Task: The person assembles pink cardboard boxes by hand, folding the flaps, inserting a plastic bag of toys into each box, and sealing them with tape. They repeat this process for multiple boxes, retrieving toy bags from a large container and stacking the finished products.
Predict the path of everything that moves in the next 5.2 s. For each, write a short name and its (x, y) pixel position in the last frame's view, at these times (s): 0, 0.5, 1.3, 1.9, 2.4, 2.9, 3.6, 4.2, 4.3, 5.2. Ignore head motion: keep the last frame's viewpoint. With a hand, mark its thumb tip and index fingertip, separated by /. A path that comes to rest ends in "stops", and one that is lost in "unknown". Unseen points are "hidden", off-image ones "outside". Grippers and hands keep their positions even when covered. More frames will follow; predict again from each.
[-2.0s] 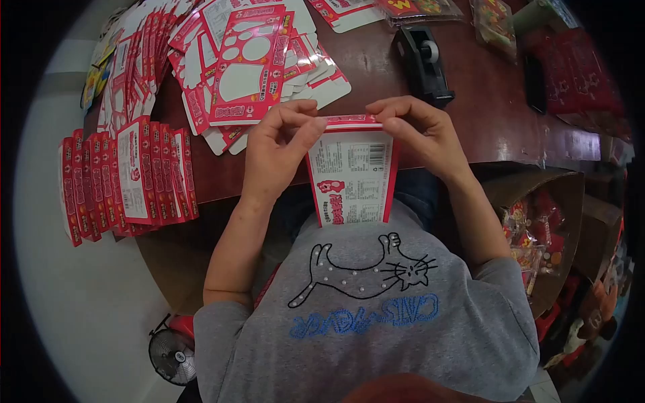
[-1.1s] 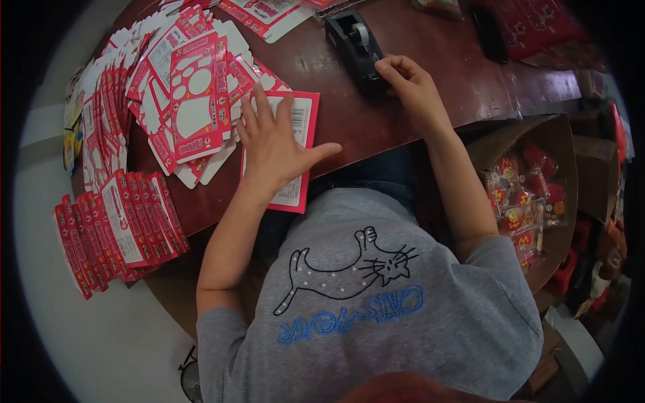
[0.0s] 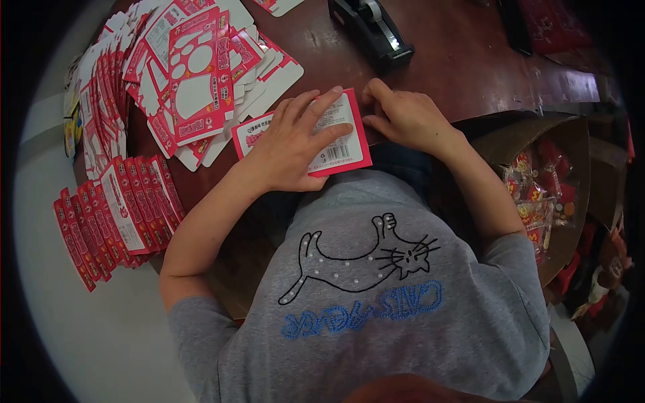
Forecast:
pink cardboard box: (302, 138) (252, 124) (282, 135) (107, 163) (110, 204) stops
pink cardboard box: (199, 76) (199, 76) (199, 76) (187, 81) (194, 113) (216, 136) (267, 149) (310, 146) (304, 155) (297, 174)
left hand: (319, 170)/(346, 128) (263, 188)/(288, 116) (320, 175)/(338, 124) (126, 146)/(91, 138) (220, 86)/(174, 71) (162, 171)/(152, 145) (213, 172)/(253, 113) (295, 178)/(296, 154) (284, 171)/(259, 138) (237, 129)/(232, 117)
right hand: (371, 117)/(368, 100) (394, 43)/(391, 46) (353, 128)/(345, 108) (202, 67)/(225, 26) (233, 160)/(218, 154) (246, 125)/(251, 109) (324, 110)/(320, 97) (320, 84)/(316, 55) (316, 91)/(308, 66) (291, 96)/(289, 89)

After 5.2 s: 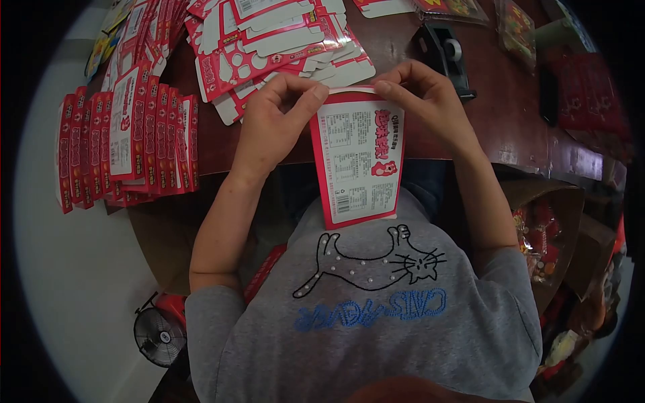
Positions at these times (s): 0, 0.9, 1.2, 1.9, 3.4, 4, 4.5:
pink cardboard box: (359, 156) (306, 89) (303, 99) (297, 125) (354, 95) (384, 152) (376, 145)
clear plastic toy pack: hidden outside outside (403, 57) hidden hidden hidden
left hand: (323, 92)/(317, 80) (294, 138)/(304, 73) (312, 155)/(338, 79) (325, 161)/(279, 86) (370, 133)/(296, 59) (329, 100)/(328, 81) (342, 85)/(338, 85)
right hand: (384, 87)/(380, 81) outside outside (470, 73)/(484, 49) (393, 114)/(405, 59) (418, 114)/(409, 91) (401, 83)/(400, 88)

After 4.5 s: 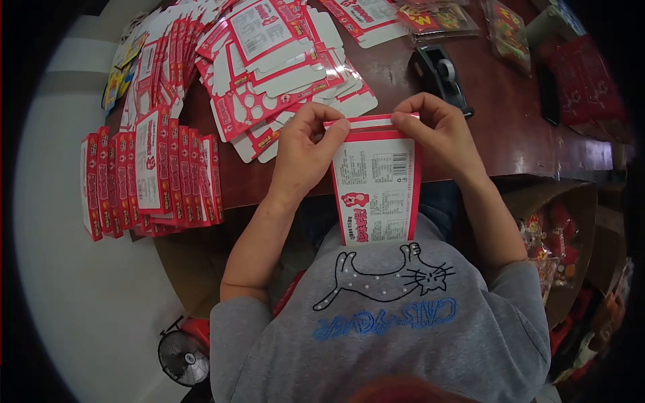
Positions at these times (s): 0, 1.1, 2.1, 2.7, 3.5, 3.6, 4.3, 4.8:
pink cardboard box: (375, 181) (365, 159) (343, 145) (366, 152) (340, 144) (267, 128) (141, 155) (141, 155)
pink cardboard box: (262, 29) (262, 29) (262, 29) (262, 29) (262, 29) (262, 29) (316, 23) (313, 95)
left hand: (344, 125)/(340, 125) (383, 181)/(411, 135) (372, 155)/(348, 92) (363, 186)/(418, 155) (366, 182)/(396, 143) (326, 150)/(325, 84) (269, 55)/(235, 48) (259, 85)/(272, 66)
right hand: (397, 117)/(397, 120) (464, 108)/(464, 105) (469, 86)/(471, 85) (469, 120)/(472, 117) (411, 121)/(420, 108) (367, 72)/(381, 56) (356, 31)/(357, 34) (374, 90)/(373, 88)

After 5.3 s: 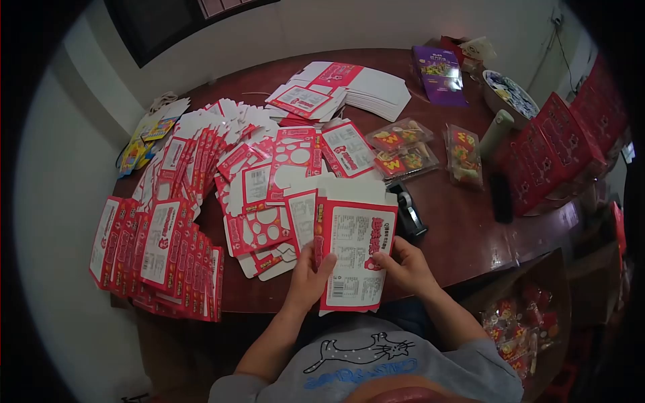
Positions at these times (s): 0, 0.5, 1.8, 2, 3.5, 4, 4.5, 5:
pink cardboard box: (356, 252) (355, 293) (310, 266) (305, 267) (348, 272) (347, 301) (343, 304) (317, 277)
left hand: (332, 254)/(323, 239) (334, 274)/(314, 241) (292, 283)/(303, 246) (304, 292)/(344, 265) (358, 283)/(304, 236) (319, 266)/(317, 252) (322, 266)/(318, 261) (337, 248)/(320, 212)
right hand: (372, 260)/(371, 247) (377, 260)/(373, 247) (405, 142)/(399, 124) (398, 138)/(393, 124) (378, 275)/(392, 231) (374, 272)/(367, 253) (359, 258)/(359, 256) (431, 221)/(432, 214)

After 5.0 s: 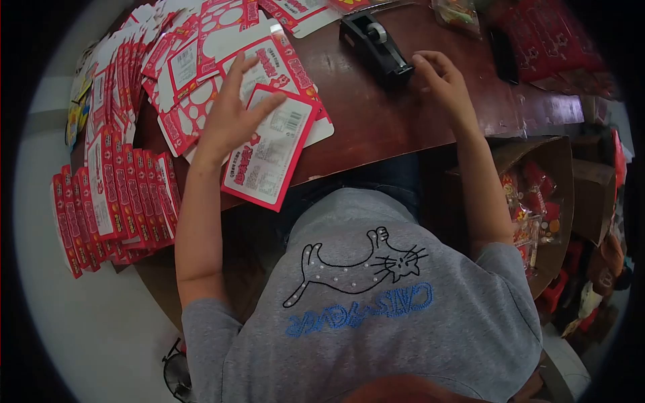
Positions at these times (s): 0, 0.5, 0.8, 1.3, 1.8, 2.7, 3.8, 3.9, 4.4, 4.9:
pink cardboard box: (268, 147) (296, 139) (297, 144) (298, 142) (266, 127) (295, 130) (96, 192) (92, 187) stops
pink cardboard box: (274, 73) (274, 73) (274, 73) (274, 73) (274, 73) (274, 73) (267, 95) (268, 88) (305, 121) (331, 121)
left hand: (285, 102)/(256, 63) (324, 152)/(335, 93) (320, 175)/(345, 134) (317, 174)/(341, 135) (280, 130)/(236, 80) (329, 167)/(350, 126) (114, 126)/(85, 117) (155, 124)/(116, 104) (257, 120)/(295, 83) (313, 147)/(301, 128)
right hand: (418, 57)/(419, 51) (404, 82)/(403, 82) (393, 113)/(386, 107) (357, 129)/(355, 112) (397, 67)/(398, 67) (364, 133)/(357, 113) (279, 74)/(296, 44) (285, 62)/(297, 43) (363, 86)/(359, 80) (361, 117)/(359, 94)

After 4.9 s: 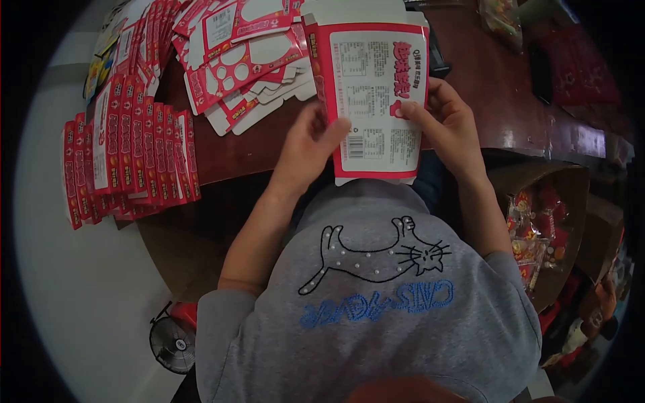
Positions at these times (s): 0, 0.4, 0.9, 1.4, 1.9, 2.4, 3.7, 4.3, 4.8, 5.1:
pink cardboard box: (371, 101) (361, 148) (348, 133) (349, 134) (304, 115) (305, 72) (339, 135) (338, 151) (331, 150) (349, 151)
left hand: (348, 124)/(337, 103) (320, 121)/(292, 84) (307, 93)/(306, 77) (311, 79)/(313, 75) (239, 101)/(233, 93) (300, 131)/(327, 52) (322, 111)/(269, 64) (291, 101)/(292, 90) (314, 113)/(308, 105) (331, 96)/(311, 105)
right hand: (403, 102)/(402, 80) (393, 89)/(388, 66) (385, 89)/(374, 72) (364, 63)/(366, 68) outside outside (392, 87)/(390, 45) (369, 94)/(363, 79) (371, 100)/(367, 95) (375, 113)/(369, 98)

